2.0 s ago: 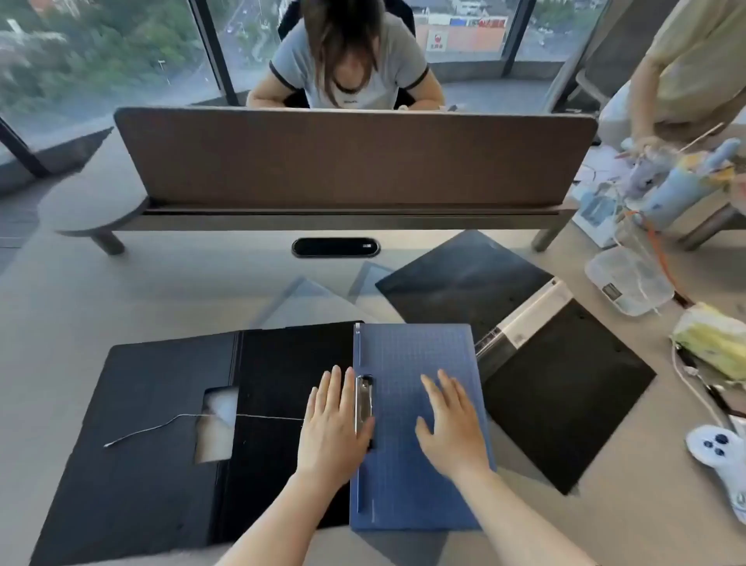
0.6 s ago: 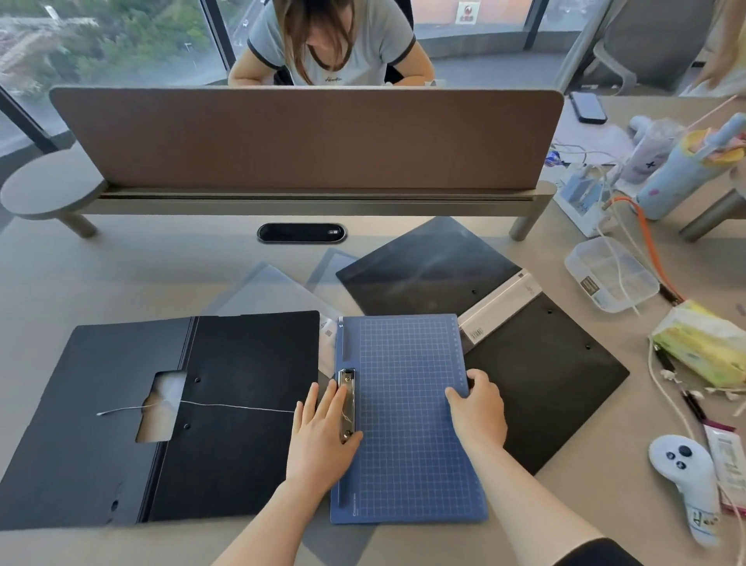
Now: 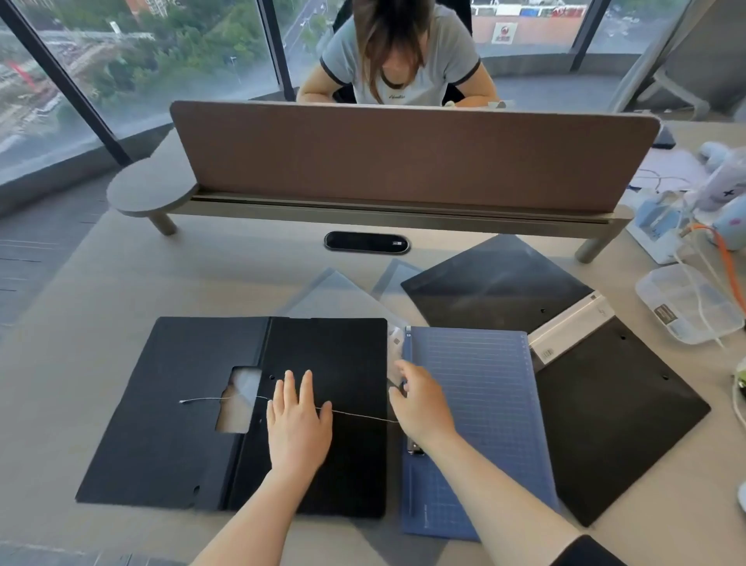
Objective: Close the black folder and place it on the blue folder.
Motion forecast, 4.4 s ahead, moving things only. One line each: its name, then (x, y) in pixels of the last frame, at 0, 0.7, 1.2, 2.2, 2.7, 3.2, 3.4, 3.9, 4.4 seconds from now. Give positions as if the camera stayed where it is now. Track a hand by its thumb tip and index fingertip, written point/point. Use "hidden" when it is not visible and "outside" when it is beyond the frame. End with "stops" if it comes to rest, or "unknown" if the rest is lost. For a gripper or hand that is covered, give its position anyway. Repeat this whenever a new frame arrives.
plain black folder: (247, 414) (245, 413) (243, 394) (247, 282) (368, 359) (463, 423) (469, 426) (472, 433) (451, 419)
left hand: (324, 395)/(300, 365) (279, 386)/(263, 362) (243, 354)/(222, 333) (172, 250)/(168, 240) (316, 306)/(315, 297) (405, 373)/(404, 364) (414, 377)/(411, 371) (414, 381)/(402, 369) (395, 369)/(388, 364)
right hand: (392, 383)/(394, 356) (367, 376)/(386, 339) (355, 334)/(346, 321) (332, 235)/(316, 212) (439, 294)/(445, 270) (527, 373)/(537, 354) (531, 380)/(540, 364) (530, 394)/(529, 371) (513, 383)/(516, 358)

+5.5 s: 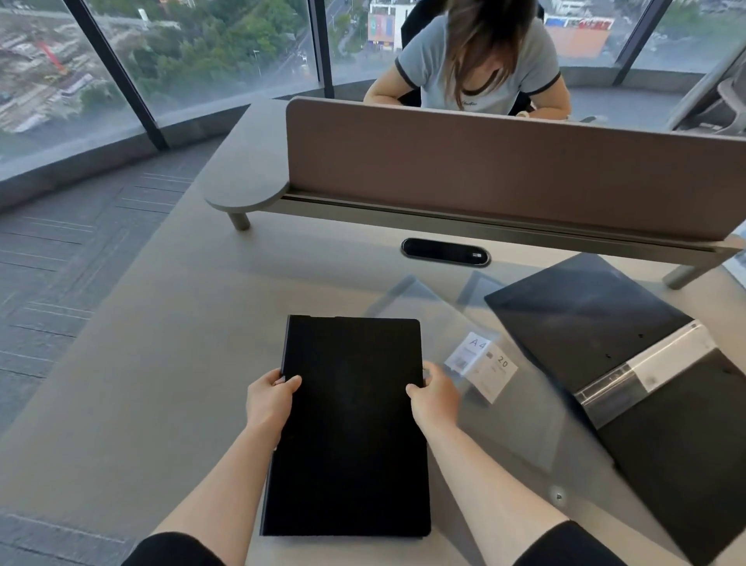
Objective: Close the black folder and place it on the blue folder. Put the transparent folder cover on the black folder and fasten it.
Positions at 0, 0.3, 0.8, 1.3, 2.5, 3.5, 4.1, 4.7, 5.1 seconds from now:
transparent folder with string clasp: (460, 391) (460, 391) (460, 391) (458, 399) (510, 424) (538, 363) (472, 399) (423, 443) (419, 452)
left hand: (297, 379)/(281, 372) (293, 380)/(277, 372) (291, 377)/(273, 360) (437, 391)/(431, 362) (513, 402)/(484, 355) (505, 294)/(508, 294) (398, 312)/(401, 301) (368, 375)/(360, 364) (372, 392)/(358, 383)
right hand: (413, 385)/(421, 363) (405, 392)/(408, 375) (446, 381)/(447, 366) (500, 359)/(510, 338) (538, 345)/(532, 337) (591, 266)/(618, 233) (523, 357)/(513, 356) (478, 413)/(487, 436) (474, 419)/(487, 445)

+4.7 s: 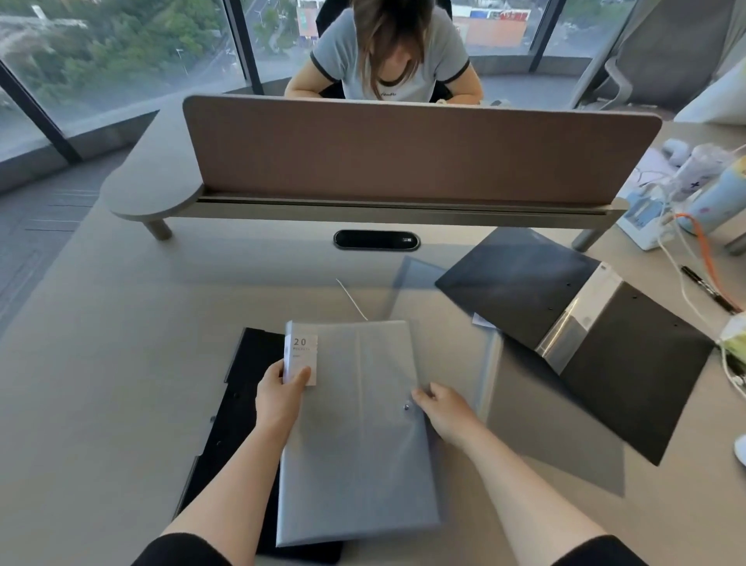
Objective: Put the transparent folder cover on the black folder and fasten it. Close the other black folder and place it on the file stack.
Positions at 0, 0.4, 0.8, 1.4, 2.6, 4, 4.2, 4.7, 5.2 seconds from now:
transparent folder with string clasp: (356, 426) (355, 437) (356, 437) (358, 434) (358, 435) (294, 440) (293, 442) (266, 387) (266, 387)
left hand: (304, 370)/(297, 360) (311, 386)/(298, 380) (386, 430)/(384, 387) (389, 436)/(387, 388) (389, 435)/(379, 381) (242, 384)/(232, 388) (237, 380)/(218, 377) (397, 340)/(391, 331) (561, 335)/(537, 311)
right hand: (414, 389)/(422, 409) (411, 395)/(426, 417) (439, 423)/(441, 423) (403, 396)/(404, 396) (401, 388)/(407, 396) (370, 418)/(364, 423) (373, 416)/(369, 418) (489, 358)/(490, 380) (606, 320)/(605, 307)

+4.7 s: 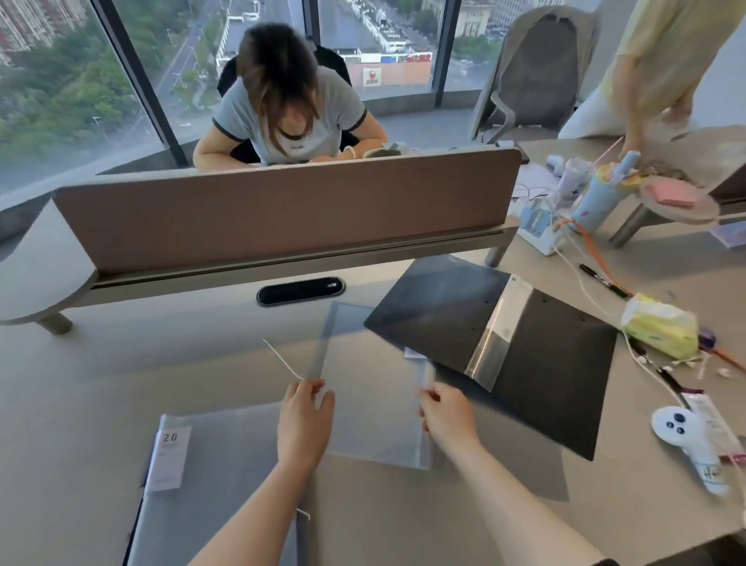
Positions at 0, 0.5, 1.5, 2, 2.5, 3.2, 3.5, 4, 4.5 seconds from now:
black folder with white spine label: (495, 336) (495, 336) (494, 338) (497, 340) (512, 347) (428, 333) (377, 340) (297, 444) (266, 526)
left hand: (327, 394)/(321, 385) (483, 354)/(460, 334) (501, 340)/(476, 314) (507, 336)/(478, 307) (528, 348)/(493, 305) (410, 326)/(412, 316) (337, 324)/(342, 323) (226, 418)/(232, 430) (190, 496)/(187, 523)
right hand: (420, 393)/(425, 415) (519, 331)/(517, 318) (519, 284)/(517, 279) (536, 272)/(531, 277) (548, 261)/(551, 271) (452, 230)/(463, 206) (416, 283)/(441, 244) (363, 405)/(369, 378) (328, 480)/(328, 461)

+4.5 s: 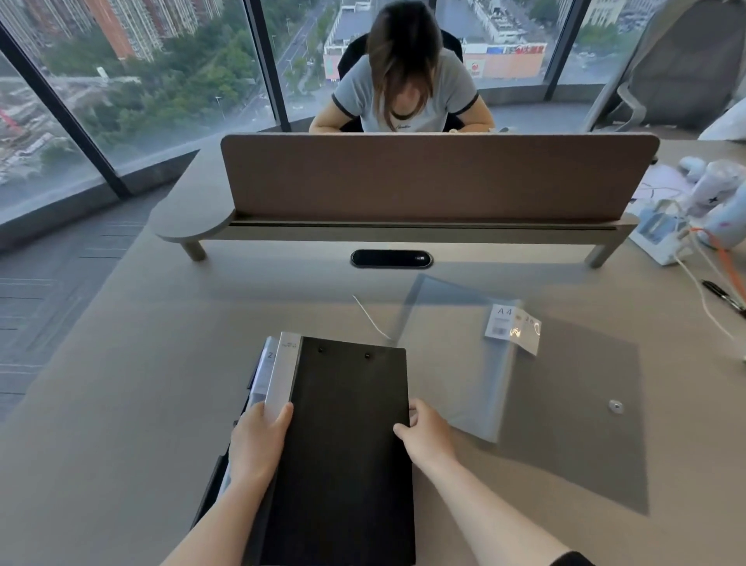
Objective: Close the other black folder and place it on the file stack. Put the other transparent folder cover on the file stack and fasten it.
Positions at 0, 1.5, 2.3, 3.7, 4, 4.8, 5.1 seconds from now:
black folder with white spine label: (338, 449) (316, 432) stops
transparent folder with string clasp: (511, 376) (511, 376) (508, 370) (561, 330) (540, 302) (468, 370) (438, 416)
left hand: (286, 403)/(281, 424) (438, 376)/(423, 356) (517, 370)/(490, 342) (550, 328)/(556, 319) (519, 295)/(518, 307) (419, 330)/(418, 323) (394, 373)/(391, 373)
right hand: (398, 424)/(399, 409) (492, 371)/(492, 359) (530, 318)/(532, 304) (580, 242)/(583, 230) (600, 212)/(616, 183) (522, 343)/(524, 347) (499, 400)/(501, 397)

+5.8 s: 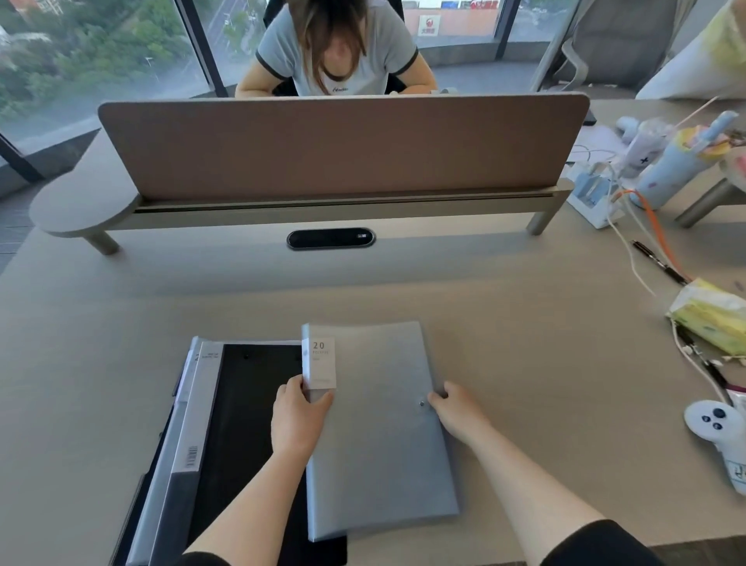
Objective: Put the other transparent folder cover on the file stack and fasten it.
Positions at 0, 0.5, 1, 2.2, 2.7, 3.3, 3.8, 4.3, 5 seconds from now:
transparent folder with string clasp: (375, 426) (374, 429) (375, 427) (374, 425) (374, 424) (376, 426) (379, 426) (374, 417) (261, 461)
left hand: (331, 390)/(316, 387) (382, 413)/(370, 367) (402, 432)/(395, 377) (401, 434)/(396, 378) (401, 435)/(395, 380) (351, 410)/(308, 374) (341, 397)/(320, 399) (326, 384)/(321, 378) (204, 425)/(191, 450)
right hand: (430, 394)/(442, 405) (431, 393)/(442, 404) (462, 416)/(464, 425) (445, 412)/(445, 424) (421, 382)/(427, 392) (452, 393)/(448, 400) (453, 402)/(454, 412) (431, 379)/(430, 385) (337, 416)/(338, 423)

